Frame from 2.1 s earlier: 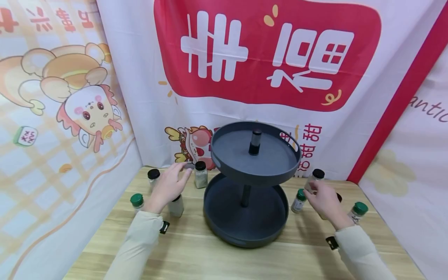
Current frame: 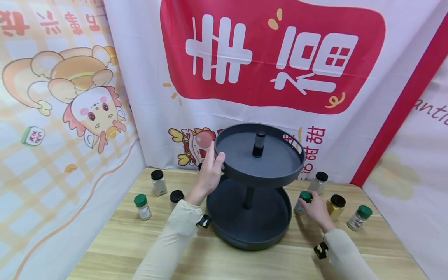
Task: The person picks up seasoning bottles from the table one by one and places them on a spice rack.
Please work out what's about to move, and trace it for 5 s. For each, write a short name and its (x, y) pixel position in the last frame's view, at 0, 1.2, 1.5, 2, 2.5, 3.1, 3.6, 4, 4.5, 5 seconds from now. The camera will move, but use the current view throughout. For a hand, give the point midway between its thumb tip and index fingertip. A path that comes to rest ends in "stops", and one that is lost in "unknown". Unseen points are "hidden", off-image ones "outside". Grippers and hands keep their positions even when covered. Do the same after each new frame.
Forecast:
green-capped seasoning bottle: (303, 202) (302, 202) (303, 203) (305, 197) (306, 189) (309, 184) (312, 176) (318, 166) (320, 160) (322, 151)
right hand: (300, 195) (297, 198) (296, 201) (299, 196) (301, 186) (303, 181) (305, 171) (310, 162) (312, 155) (315, 143)

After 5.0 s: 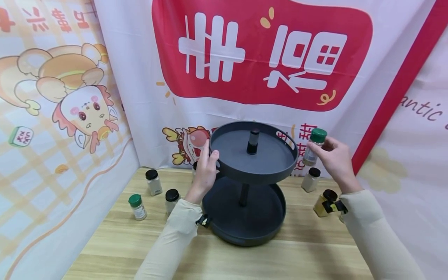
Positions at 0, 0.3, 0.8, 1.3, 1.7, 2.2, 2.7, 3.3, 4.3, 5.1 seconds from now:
green-capped seasoning bottle: (314, 147) (314, 142) (312, 137) (309, 136) (303, 135) (298, 135) (292, 139) (292, 142) (292, 146) (292, 146)
right hand: (307, 140) (307, 135) (305, 129) (302, 128) (297, 127) (291, 128) (284, 133) (285, 137) (286, 140) (290, 141)

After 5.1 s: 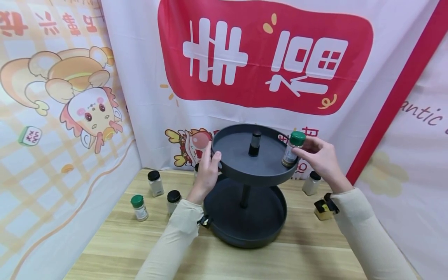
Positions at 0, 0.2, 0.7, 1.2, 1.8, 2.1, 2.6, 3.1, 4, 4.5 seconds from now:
right hand: (292, 143) (296, 146) (305, 159) (310, 173) (319, 181) (323, 183) (328, 191) (327, 195) (324, 201) (325, 200)

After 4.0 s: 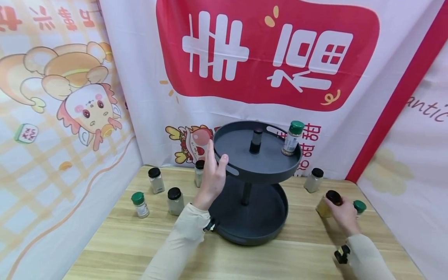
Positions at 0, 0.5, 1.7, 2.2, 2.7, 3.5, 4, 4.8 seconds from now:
black-capped jar of yellow powder: (328, 204) (328, 204) (328, 204) (328, 204) (328, 204) (329, 201) (326, 197) (325, 191)
left hand: (215, 145) (214, 144) (211, 136) (211, 139) (212, 140) (213, 142) (214, 142) (211, 138)
right hand: (326, 199) (327, 198) (324, 201) (324, 202) (325, 201) (327, 198) (322, 194) (321, 185)

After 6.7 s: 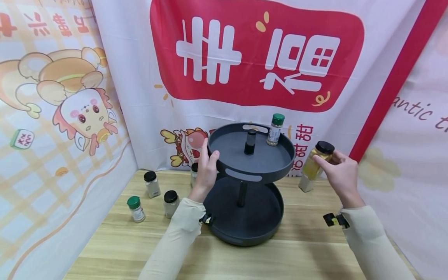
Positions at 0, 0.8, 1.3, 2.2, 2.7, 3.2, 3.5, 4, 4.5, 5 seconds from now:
black-capped jar of yellow powder: (318, 160) (316, 146) (314, 138) (308, 136) (302, 134) (296, 134) (294, 134) (288, 138) (285, 144) (285, 145)
right hand: (313, 153) (312, 138) (310, 128) (304, 125) (298, 124) (293, 124) (290, 125) (285, 129) (281, 138) (282, 139)

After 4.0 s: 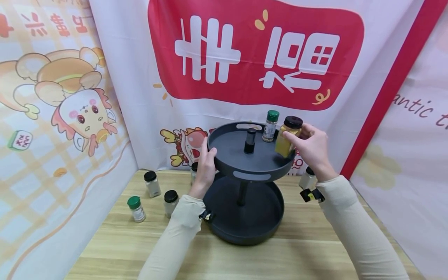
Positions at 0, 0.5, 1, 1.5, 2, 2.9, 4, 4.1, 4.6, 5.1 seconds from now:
right hand: (285, 128) (281, 136) (282, 138) (282, 137) (288, 135) (318, 157) (340, 181) (341, 183) (345, 192) (349, 199)

